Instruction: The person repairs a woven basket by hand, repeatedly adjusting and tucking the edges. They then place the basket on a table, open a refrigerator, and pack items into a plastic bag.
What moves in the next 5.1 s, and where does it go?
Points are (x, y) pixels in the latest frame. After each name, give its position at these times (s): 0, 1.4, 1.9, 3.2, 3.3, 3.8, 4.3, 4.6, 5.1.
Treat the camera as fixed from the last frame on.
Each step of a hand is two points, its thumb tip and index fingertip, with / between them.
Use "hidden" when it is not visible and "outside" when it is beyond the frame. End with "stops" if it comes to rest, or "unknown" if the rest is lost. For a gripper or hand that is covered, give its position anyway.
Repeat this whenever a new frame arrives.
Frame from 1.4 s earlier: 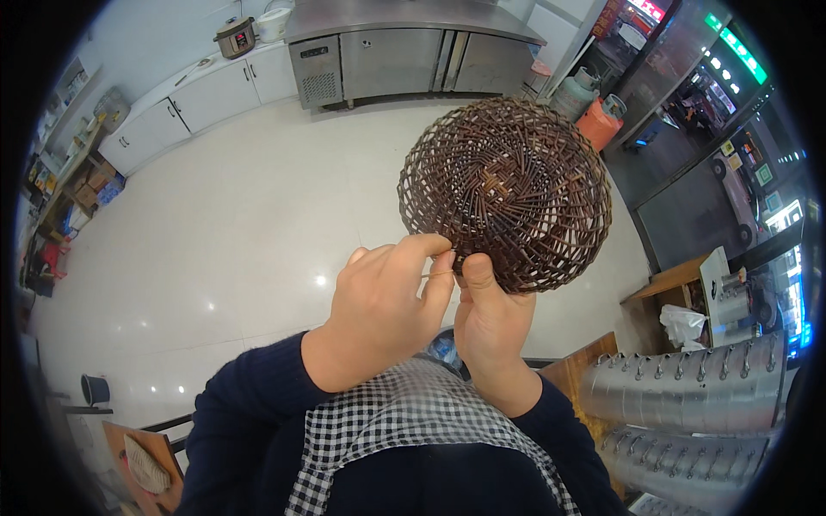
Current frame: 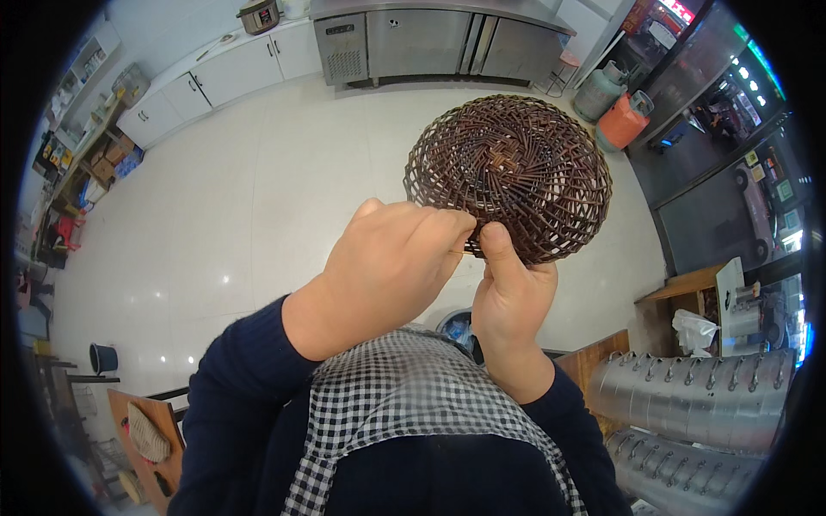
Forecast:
dark brown woven basket: (507, 178) (527, 169) (536, 159) (606, 243) (605, 256) (617, 322) (630, 324) (634, 328) (621, 319)
thin wooden toothpick: (461, 252) hidden (448, 224) hidden hidden hidden (616, 351) (615, 348) (615, 343)
left hand: (455, 241)/(462, 228) (484, 276)/(479, 265) (463, 220)/(471, 204) (573, 170)/(563, 177) (590, 188)/(575, 196) (613, 325)/(635, 310) (601, 348)/(614, 343) (610, 347)/(632, 348) (600, 342)/(614, 341)
right hand: (492, 228)/(493, 205) (524, 211)/(523, 189) (531, 219)/(526, 180) (593, 309)/(606, 269) (604, 343)/(613, 288) (634, 366)/(633, 338) (636, 370)/(641, 341) (634, 373)/(641, 345) (615, 366)/(626, 337)

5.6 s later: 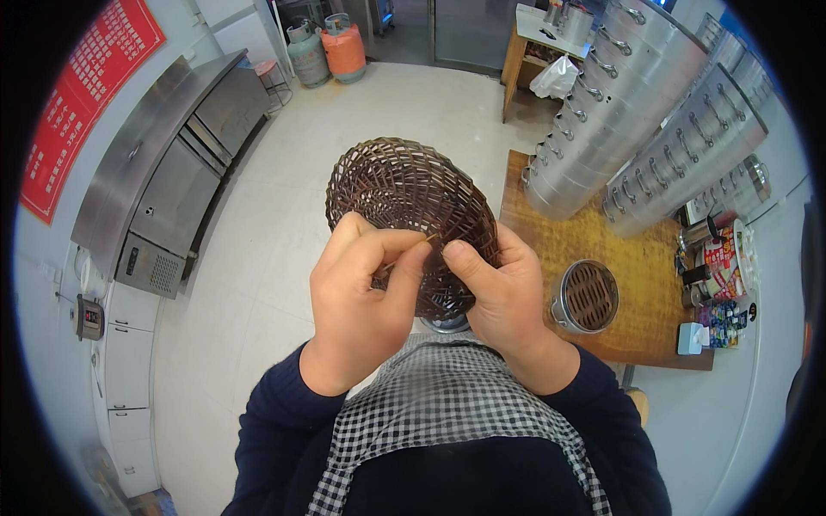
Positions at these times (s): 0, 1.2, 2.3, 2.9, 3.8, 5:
dark brown woven basket: (413, 222) (590, 298) (634, 262) outside hidden hidden
single metal steamer tier: (586, 297) hidden (634, 267) outside hidden (703, 46)
left hand: (419, 250)/(418, 242) (359, 318)/(357, 319) (596, 274)/(600, 273) outside (464, 143)/(465, 145) (442, 215)/(449, 223)
right hand: (453, 246)/(437, 216) (607, 306)/(607, 298) (652, 264)/(643, 256) unknown

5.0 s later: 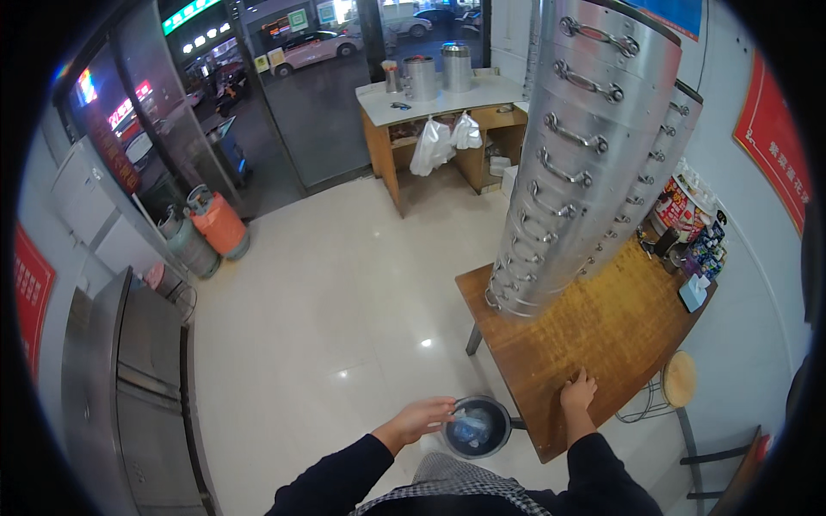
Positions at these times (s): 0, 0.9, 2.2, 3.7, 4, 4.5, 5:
single metal steamer tier: (609, 45) (683, 80) (567, 4) hidden hidden hidden hidden
tall stack of metal steamers: (570, 181) (620, 171) (542, 55) (496, 30) (504, 39) stops
tall stack of metal steamers: (652, 174) (652, 174) (652, 174) (652, 174) (652, 174) (652, 174) (646, 213)
left hand: (448, 405)/(455, 402) (498, 316)/(491, 301) (499, 149)/(507, 146) (481, 92)/(481, 94) (487, 87)/(488, 86) (547, 132)/(550, 138) (595, 250)/(601, 257)
right hand: (569, 382)/(582, 370) (578, 296)/(572, 291) (525, 121)/(519, 125) (504, 93)/(506, 97) (520, 144)/(522, 149) (531, 295)/(530, 305) (586, 313)/(585, 319)

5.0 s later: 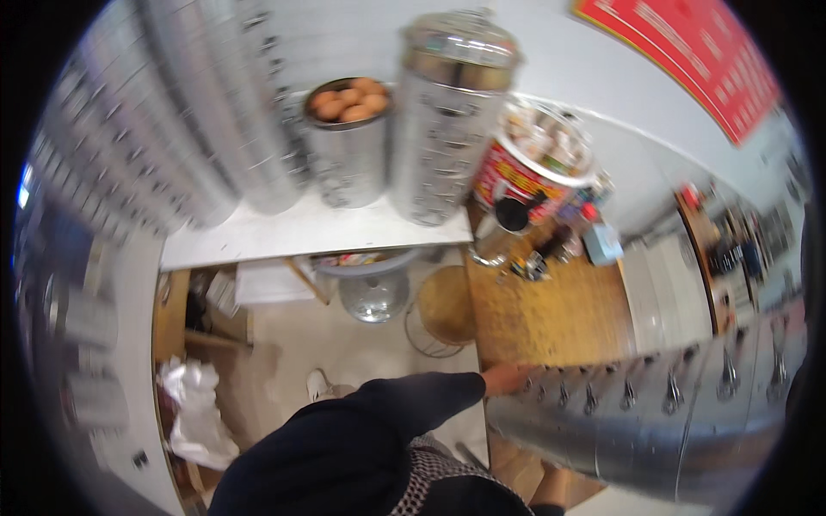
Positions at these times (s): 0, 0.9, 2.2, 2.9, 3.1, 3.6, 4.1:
tall stack of metal steamers: (652, 413) (251, 208) (66, 181) (98, 171) hidden hidden hidden
left hand: (526, 378)/(534, 370) (256, 332)/(249, 317) (141, 266)/(145, 264) (151, 225)/(145, 226) (143, 212)/(142, 215) (286, 323)/(289, 325) unknown
right hand: (568, 412)/(564, 407) (310, 301)/(309, 298) (158, 247)/(163, 244) (281, 306)/(287, 304) (346, 387)/(349, 390) (369, 457)/(369, 458) outside

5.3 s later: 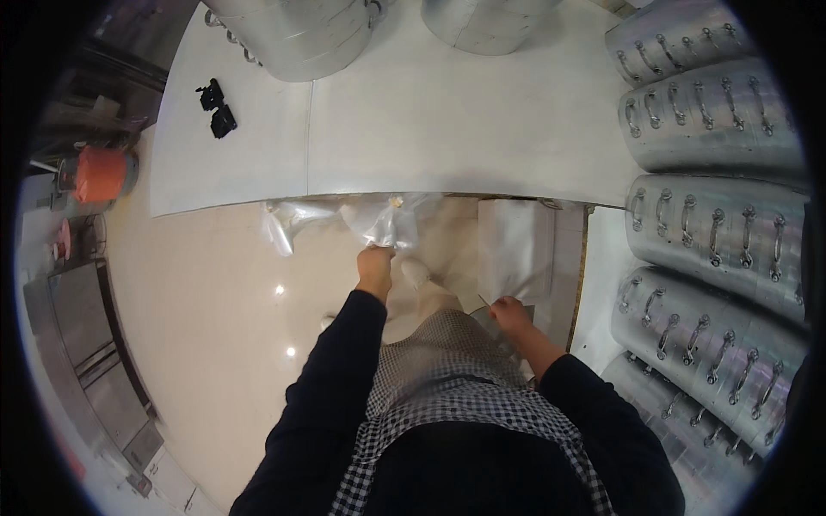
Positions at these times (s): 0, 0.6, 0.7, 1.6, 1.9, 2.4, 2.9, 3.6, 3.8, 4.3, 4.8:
clear plastic bag: (385, 227) (402, 229) (405, 228) (271, 428) outside outside (112, 469) (106, 421) (105, 422) (99, 414) (79, 355)
stainless steel refrigerator door: (62, 319) (62, 319) (62, 319) (62, 319) (62, 319) (62, 319) (62, 319) (62, 319) (62, 319) (62, 316) (100, 246)
thin wooden toothpick: (485, 301) (482, 319) (482, 322) hidden hidden hidden hidden hidden hidden hidden hidden
left hand: (392, 246)/(391, 244) (409, 231)/(404, 232) (412, 246)/(405, 253) (301, 464)/(313, 461) outside outside (118, 474)/(118, 472) (115, 438)/(117, 437) (107, 428)/(109, 425) (96, 408)/(98, 407) (78, 348)/(78, 348)
right hand: (494, 307)/(495, 311) (484, 308)/(480, 308) (491, 307)/(487, 309) (246, 430)/(251, 427) outside unknown

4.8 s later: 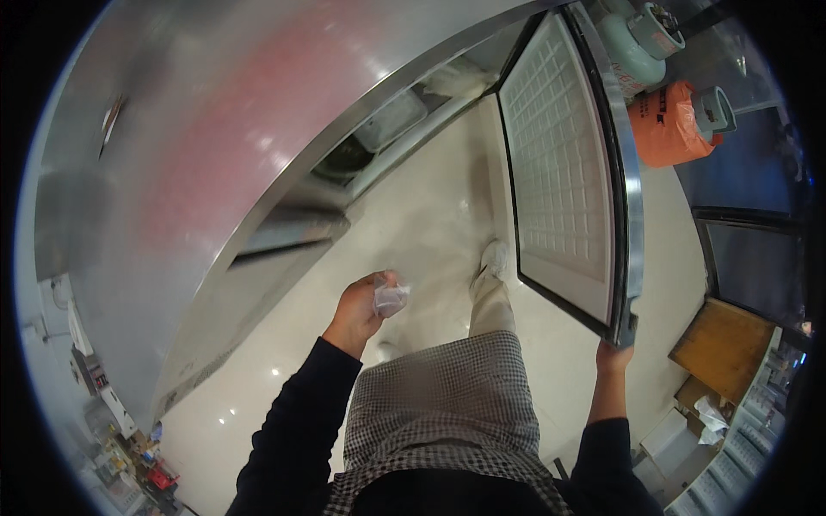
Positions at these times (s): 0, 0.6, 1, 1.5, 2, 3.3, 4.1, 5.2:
clear plastic bag: (390, 298) (477, 182) (473, 169) (454, 153) (469, 149) (484, 181) (492, 191) (510, 191)
stainless steel refrigerator door: (568, 174) (593, 153) stops
clear rectangular plastic container: (390, 120) (390, 120) (390, 120) (390, 120) (390, 120) (390, 120) (348, 91) hidden
plastic bag of pale dough: (458, 80) (458, 80) (458, 80) (458, 80) (458, 80) (458, 80) (458, 80) (465, 101)
left hand: (387, 277)/(392, 278) (474, 171)/(478, 180) (461, 158)/(460, 166) (451, 143)/(449, 146) (457, 142)/(459, 139) (472, 145)/(476, 151) (346, 115)/(352, 114) (455, 114)/(453, 113)
right hand: (625, 326)/(619, 313) (480, 177)/(475, 174) (477, 159)/(474, 156) (458, 149)/(448, 143) (476, 151)/(471, 150) (487, 177)/(480, 166) (501, 176)/(495, 177) (515, 172)/(515, 175)

